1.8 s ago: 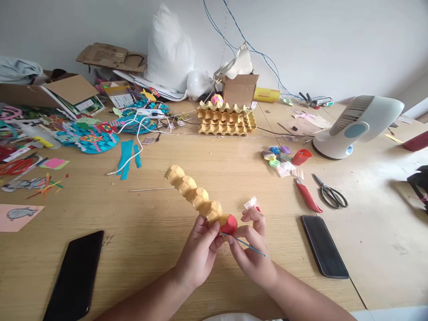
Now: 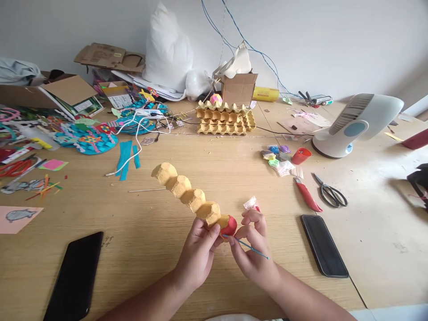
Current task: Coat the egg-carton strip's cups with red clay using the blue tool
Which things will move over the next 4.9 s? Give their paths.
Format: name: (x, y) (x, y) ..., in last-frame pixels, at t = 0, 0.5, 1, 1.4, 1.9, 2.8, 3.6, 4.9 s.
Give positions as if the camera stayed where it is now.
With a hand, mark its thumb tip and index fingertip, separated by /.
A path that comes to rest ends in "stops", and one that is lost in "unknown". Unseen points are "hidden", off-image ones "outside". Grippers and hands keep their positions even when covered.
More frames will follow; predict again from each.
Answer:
yellow egg-carton strip with red clay: (196, 199) (198, 199) (201, 199) (201, 199) (205, 201) (211, 201) (219, 204) (220, 206)
left hand: (219, 224)/(216, 216) (217, 222)/(215, 215) (219, 222)/(217, 215) (218, 222)/(216, 214) (217, 221)/(216, 211) (219, 221)/(219, 211) (220, 221)/(225, 213) (220, 221)/(225, 214)

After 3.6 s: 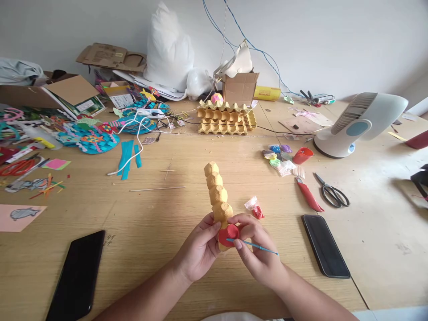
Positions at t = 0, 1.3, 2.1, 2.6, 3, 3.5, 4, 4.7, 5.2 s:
yellow egg-carton strip with red clay: (220, 203) (221, 205) (223, 205) (221, 202) (220, 199) (228, 198) (232, 194) stops
thin blue sculpting tool: (253, 245) (252, 244) (252, 245) (265, 233) (255, 228) hidden hidden (254, 232) hidden
left hand: (221, 221)/(226, 213) (221, 221)/(226, 213) (221, 220)/(227, 214) (218, 219)/(223, 211) (214, 214)/(217, 205) (216, 216)/(221, 207) (223, 227)/(222, 203) (220, 223)/(219, 205) (224, 227)/(220, 206)
right hand: (237, 240)/(240, 245) (237, 238)/(239, 243) (236, 239)/(238, 244) (252, 227)/(246, 231) (240, 216)/(233, 228) (238, 218)/(231, 220) (237, 218)/(232, 220) (238, 219)/(234, 224) (238, 221)/(234, 225)

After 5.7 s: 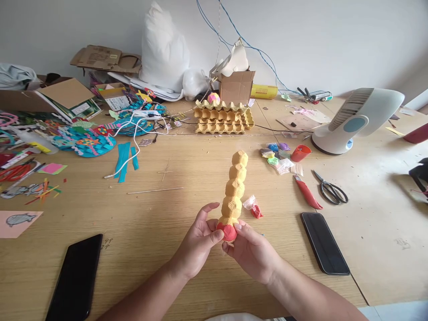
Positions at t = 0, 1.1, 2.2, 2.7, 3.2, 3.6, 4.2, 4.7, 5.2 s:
yellow egg-carton strip with red clay: (233, 196) (227, 196) (225, 198) (225, 194) (226, 194) (232, 196) (231, 194) (231, 194) (229, 197)
left hand: (223, 229)/(219, 206) (214, 218)/(213, 203) (221, 224)/(213, 205) (213, 221)/(213, 200) (221, 232)/(216, 200) (219, 227)/(226, 209) (220, 231)/(222, 208) (222, 233)/(224, 210) (214, 219)/(223, 207)
right hand: (235, 222)/(232, 226) (231, 228)/(225, 226) (231, 225)/(230, 225) (229, 235)/(227, 232) (234, 226)/(230, 230) (235, 227)/(230, 229) (233, 236)/(228, 229) (233, 233)/(226, 227) (235, 222)/(229, 224)

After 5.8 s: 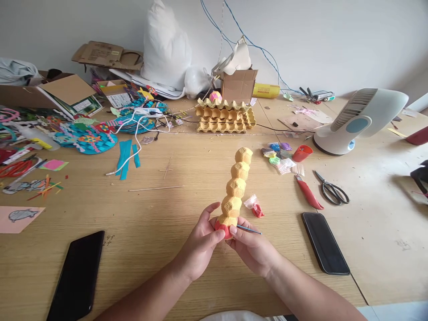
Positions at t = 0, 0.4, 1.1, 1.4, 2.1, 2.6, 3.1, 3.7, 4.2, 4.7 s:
yellow egg-carton strip with red clay: (235, 193) (231, 192) (234, 195) (233, 194) (227, 194) (229, 195) (228, 192) (222, 194) (225, 195) (228, 197)
left hand: (224, 229)/(220, 205) (222, 223)/(219, 204) (219, 220)/(221, 204) (220, 219)/(219, 203) (220, 219)/(219, 202) (226, 228)/(218, 205) (216, 215)/(218, 202) (218, 220)/(218, 200) (220, 220)/(217, 199) (222, 224)/(213, 197)
right hand: (232, 227)/(227, 223) (228, 232)/(225, 223) (231, 230)/(232, 233) (230, 233)/(230, 231) (235, 228)/(228, 228) (233, 228)/(227, 229) (232, 230)/(228, 228) (237, 217)/(232, 223) (238, 213)/(229, 218) (234, 224)/(234, 227)

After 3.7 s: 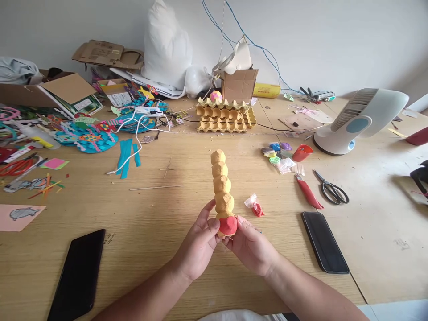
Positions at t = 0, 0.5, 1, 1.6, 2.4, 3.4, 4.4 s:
left hand: (218, 218)/(218, 199) (221, 219)/(217, 198) (222, 223)/(213, 197) (227, 232)/(215, 199) (214, 210)/(222, 202) (219, 220)/(228, 211) (221, 220)/(230, 214)
right hand: (237, 216)/(232, 222) (238, 212)/(229, 217) (234, 223)/(234, 225) (240, 219)/(232, 224) (237, 217)/(232, 222) (247, 225)/(241, 229) (243, 231)/(241, 231)

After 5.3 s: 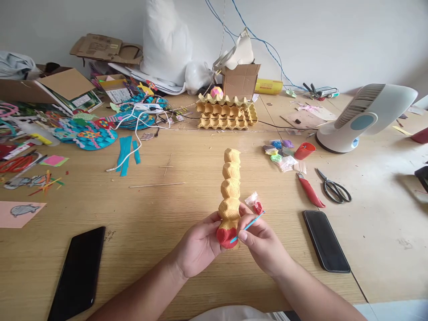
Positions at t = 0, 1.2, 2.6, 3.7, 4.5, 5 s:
yellow egg-carton strip with red clay: (230, 198) (234, 201) (235, 202) (236, 203) (236, 203) (222, 190)
right hand: (238, 231)/(241, 235) (237, 236)/(242, 233) (237, 231)/(241, 233) (239, 232)/(240, 232) (239, 230)/(242, 233) (241, 222)/(242, 226)

